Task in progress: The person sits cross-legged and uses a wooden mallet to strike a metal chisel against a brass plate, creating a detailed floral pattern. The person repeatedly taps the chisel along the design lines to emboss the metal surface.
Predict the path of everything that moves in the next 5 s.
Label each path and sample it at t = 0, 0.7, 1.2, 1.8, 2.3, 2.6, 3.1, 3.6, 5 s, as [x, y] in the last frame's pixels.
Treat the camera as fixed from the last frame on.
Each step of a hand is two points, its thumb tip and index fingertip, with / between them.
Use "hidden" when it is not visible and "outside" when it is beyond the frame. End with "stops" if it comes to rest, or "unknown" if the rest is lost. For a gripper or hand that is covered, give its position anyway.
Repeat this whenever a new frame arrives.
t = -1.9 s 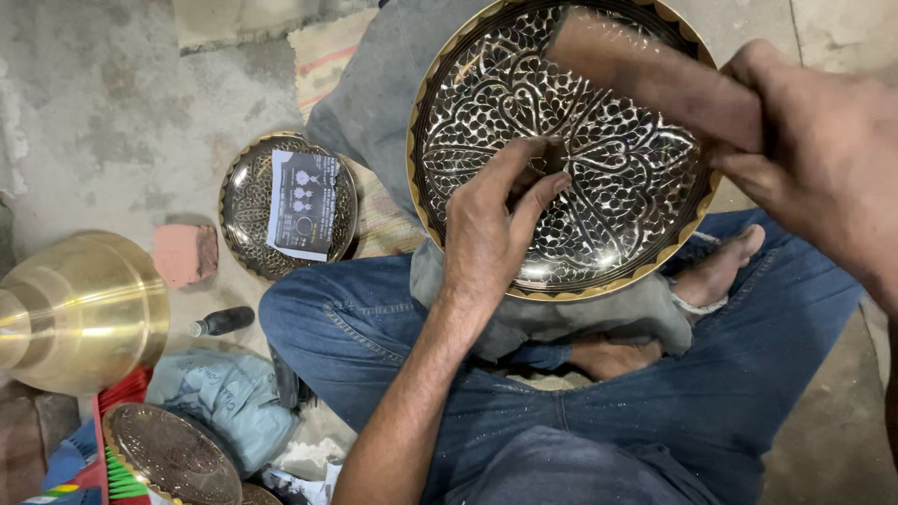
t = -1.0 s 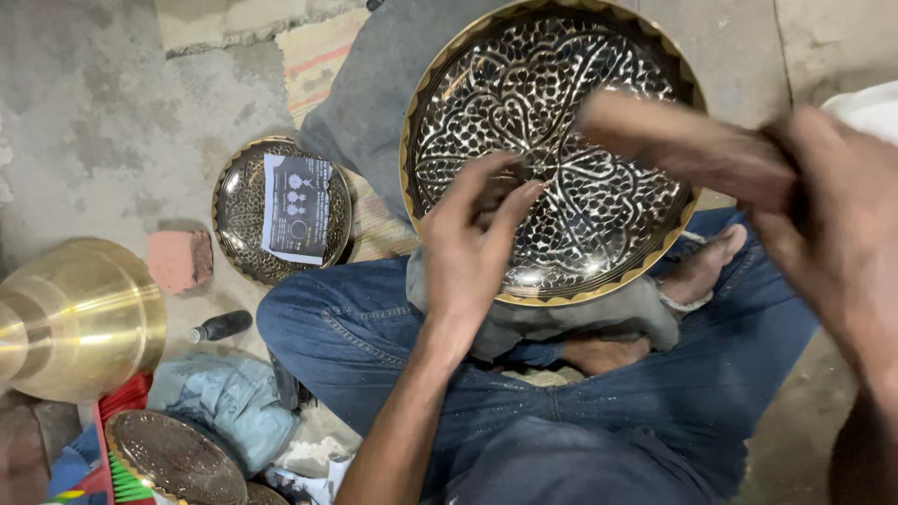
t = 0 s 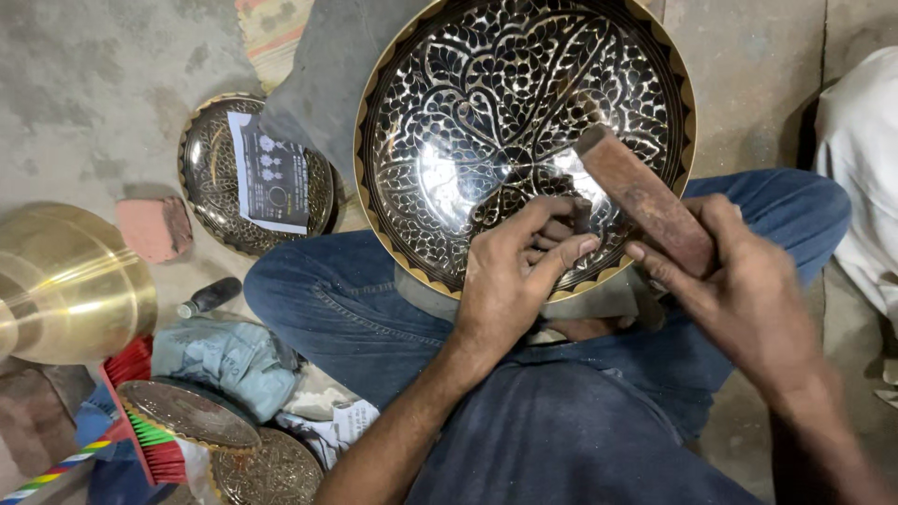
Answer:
wooden mallet stick: [648, 202] [677, 187] [735, 122] [714, 202] [750, 147] [745, 210] [695, 220] [699, 228] [667, 135]
small metal chisel: [581, 220] [593, 211] [595, 212] [594, 215] [593, 218] [590, 224] [589, 223] [588, 221] [595, 195]
left hand: [590, 244]/[575, 213] [599, 241]/[588, 210] [601, 241]/[589, 201] [601, 243]/[588, 206] [599, 246]/[588, 207] [599, 251]/[587, 210] [598, 251]/[587, 212] [596, 250]/[586, 208] [603, 224]/[591, 189]
right hand: [642, 260]/[682, 225] [746, 245]/[755, 196] [758, 192]/[775, 151] [785, 254]/[771, 208] [750, 218]/[766, 163] [767, 251]/[781, 240] [766, 263]/[763, 225] [751, 281]/[747, 233] [683, 217]/[712, 149]

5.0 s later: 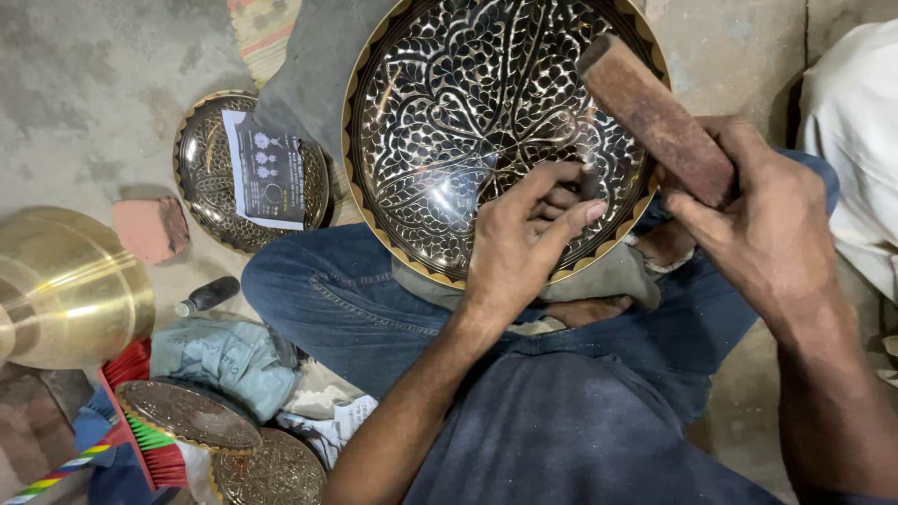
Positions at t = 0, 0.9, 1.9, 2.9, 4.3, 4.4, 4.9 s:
wooden mallet stick: [657, 121] [686, 168] [716, 139] [715, 159] [668, 172] [675, 170] [698, 135]
small metal chisel: [588, 182] [590, 187] [591, 189] [591, 195] [574, 192] stops
left hand: [597, 210]/[584, 177] [598, 213]/[584, 168] [595, 219]/[584, 177] [589, 223]/[584, 183] [581, 221]/[567, 182] stops
right hand: [676, 201]/[702, 133] [755, 217]/[753, 168] [743, 221]/[763, 177] [726, 228]/[755, 190] [728, 224]/[734, 177] [732, 212]/[736, 164] [735, 209]/[755, 156]

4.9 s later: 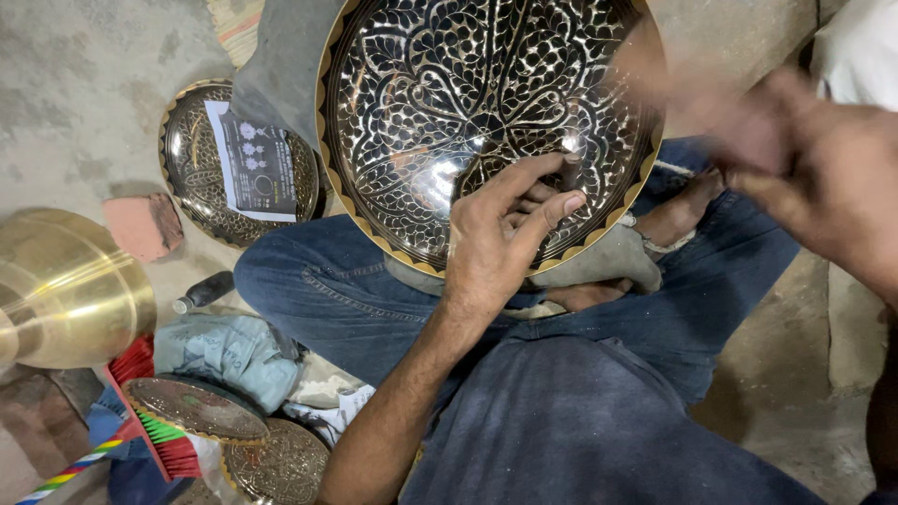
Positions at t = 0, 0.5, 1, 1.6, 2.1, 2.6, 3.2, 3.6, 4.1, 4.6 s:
wooden mallet stick: [702, 105] [837, 74] [706, 104] [683, 170] [712, 141] [756, 119] [829, 94] [679, 152] [709, 105] [703, 89]
small metal chisel: [570, 171] [567, 173] [568, 176] [569, 179] [570, 179] [571, 182] [566, 184] [548, 180] [554, 181] [555, 182]
left hand: [577, 203]/[565, 163] [576, 202]/[562, 163] [576, 207]/[565, 165] [573, 208]/[562, 167] [574, 211]/[564, 168] [574, 210]/[565, 169] [569, 210]/[563, 172] [556, 210]/[547, 174] stops
right hand: [740, 183]/[762, 126] [739, 153]/[758, 92] [729, 187]/[765, 138] [733, 217]/[748, 164] [719, 209]/[751, 165] [722, 202]/[751, 176] [735, 165]/[768, 155] [708, 216]/[725, 160] [709, 173]/[751, 142] [726, 189]/[744, 130]

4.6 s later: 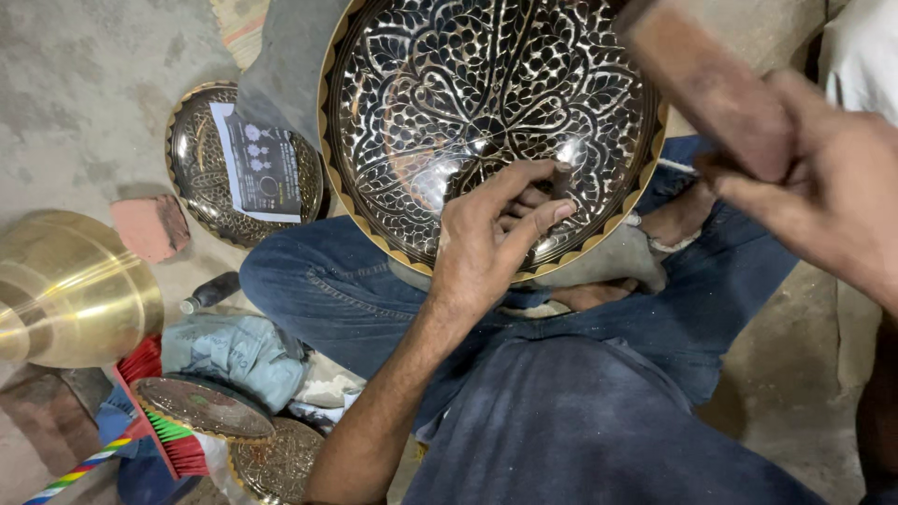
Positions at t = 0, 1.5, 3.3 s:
wooden mallet stick: [709, 87] [665, 185] hidden
right hand: [732, 188]/[750, 128] [722, 225]/[743, 183] unknown

